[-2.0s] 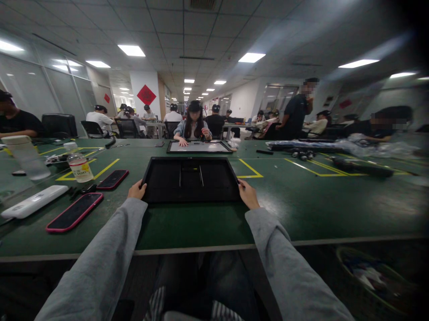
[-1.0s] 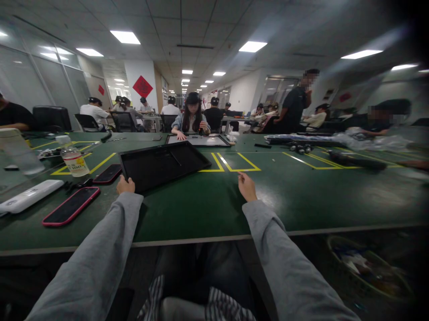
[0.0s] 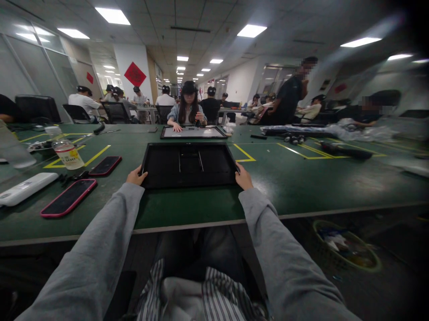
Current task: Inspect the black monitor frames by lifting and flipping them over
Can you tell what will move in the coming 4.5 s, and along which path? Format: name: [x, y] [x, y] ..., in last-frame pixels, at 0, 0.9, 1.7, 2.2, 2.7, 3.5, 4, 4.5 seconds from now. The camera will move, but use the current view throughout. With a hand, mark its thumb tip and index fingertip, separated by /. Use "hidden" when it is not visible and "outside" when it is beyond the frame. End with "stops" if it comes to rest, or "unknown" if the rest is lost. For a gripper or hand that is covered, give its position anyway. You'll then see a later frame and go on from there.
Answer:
black monitor bezel frame: [190, 164] [190, 162] [191, 164] [217, 156] [223, 155] [196, 161] [191, 166] [191, 165]
black monitor back cover: [190, 166] [190, 165] [191, 166] [217, 157] [223, 156] [196, 163] [191, 167] [191, 167]
right hand: [236, 172]/[235, 163] [238, 171]/[236, 161] [238, 171]/[237, 162] [251, 173]/[257, 166] [251, 173]/[259, 167] [241, 172]/[242, 163] [237, 172]/[237, 163] [238, 171]/[238, 163]

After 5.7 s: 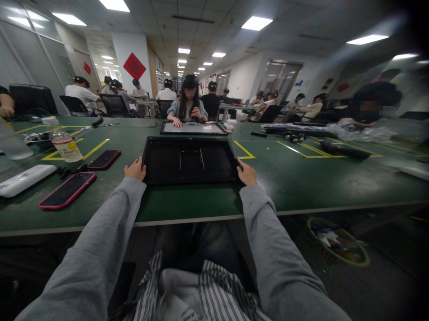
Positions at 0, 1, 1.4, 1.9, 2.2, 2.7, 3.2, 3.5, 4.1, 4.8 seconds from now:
black monitor bezel frame: [191, 160] [191, 161] [191, 161] [190, 161] [190, 161] [189, 148] [188, 153] stops
black monitor back cover: [191, 161] [191, 162] [191, 162] [190, 161] [190, 162] [189, 149] [188, 154] [188, 158] stops
left hand: [144, 166]/[141, 157] [144, 164]/[141, 159] [145, 166]/[141, 159] [163, 176]/[163, 168] [177, 185]/[179, 175] [184, 161]/[179, 160] [182, 163]/[177, 170] [176, 165]/[174, 170] [146, 166]/[143, 158] [145, 166]/[141, 159]
right hand: [239, 168]/[238, 159] [238, 168]/[237, 160] [238, 167]/[237, 160] [223, 171]/[221, 165] [202, 184]/[197, 178] [194, 160]/[196, 159] [198, 161]/[199, 168] [200, 163]/[199, 168] [235, 169]/[235, 159] [236, 169]/[237, 160]

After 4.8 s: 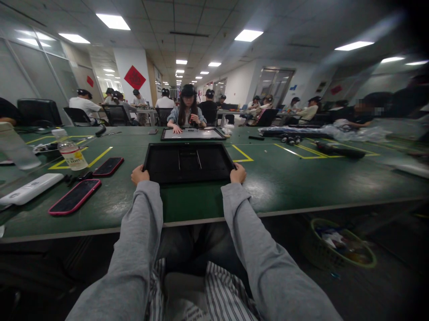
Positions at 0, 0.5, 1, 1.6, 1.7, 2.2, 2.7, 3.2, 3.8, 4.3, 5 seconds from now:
black monitor bezel frame: [189, 161] [191, 150] [190, 160] [189, 161] [189, 161] [190, 161] [190, 161] [190, 161] [190, 145] [193, 144] [189, 161]
left hand: [147, 172]/[144, 165] [146, 162]/[141, 155] [148, 169]/[146, 162] [147, 171]/[146, 164] [147, 171]/[146, 164] [148, 162]/[146, 154] [135, 163]/[145, 157] [144, 164]/[147, 160] [132, 159]/[140, 159] [132, 159]/[138, 158] [142, 162]/[145, 159]
right hand: [235, 172]/[236, 163] [241, 165]/[242, 156] [237, 170]/[238, 162] [235, 172]/[236, 164] [235, 172]/[236, 164] [236, 165]/[240, 158] [237, 161]/[229, 158] [235, 163]/[233, 160] [246, 160]/[242, 158] [246, 160]/[243, 157] [243, 162]/[236, 158]

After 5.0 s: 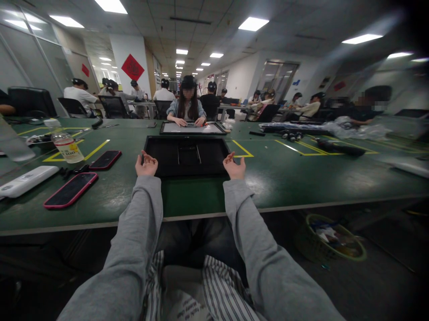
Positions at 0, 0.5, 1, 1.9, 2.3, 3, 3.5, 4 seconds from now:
black monitor bezel frame: [188, 155] [188, 154] [188, 156] [189, 156] [188, 156] [188, 154] [186, 145] [187, 157]
black monitor back cover: [188, 157] [188, 157] [188, 157] [188, 157] [188, 157] [188, 155] [186, 146] [187, 158]
left hand: [140, 155]/[143, 152] [141, 156]/[143, 152] [141, 156]/[143, 153] [145, 156]/[143, 151] [155, 161]/[148, 157] [185, 175]/[185, 171] [184, 162]/[183, 156] [183, 179]/[181, 174]
right hand: [243, 157]/[237, 153] [240, 157]/[234, 154] [240, 157]/[235, 154] [238, 155]/[241, 154] [226, 159]/[231, 154] [199, 175]/[198, 170] [195, 160]/[197, 156] [199, 177]/[199, 173]

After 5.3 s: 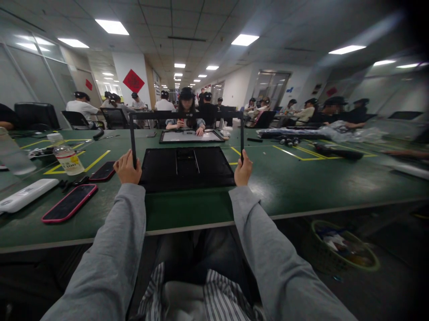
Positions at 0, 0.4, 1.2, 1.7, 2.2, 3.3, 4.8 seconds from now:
black monitor bezel frame: [187, 150] [186, 165] stops
left hand: [138, 160]/[134, 151] [142, 170]/[143, 166] [145, 171]/[141, 169] [144, 172]/[140, 169] [144, 171]/[140, 169] [143, 169]/[142, 174] [143, 169]/[141, 174]
right hand: [241, 161]/[244, 150] [231, 169]/[231, 162] stops

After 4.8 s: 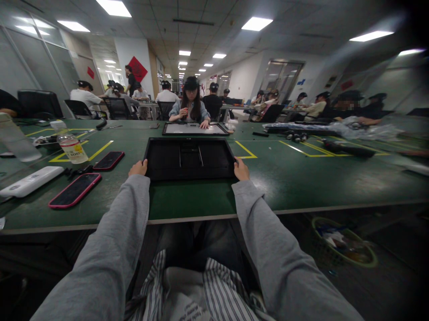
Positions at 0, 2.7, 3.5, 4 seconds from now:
black monitor bezel frame: [191, 159] [192, 158] [191, 157] [190, 145]
left hand: [147, 160]/[145, 165] [148, 166]/[145, 163] [148, 166]/[144, 165] [142, 157]/[139, 151]
right hand: [236, 164]/[235, 157] [237, 165]/[239, 161] [236, 165]/[236, 159] [241, 157]/[244, 150]

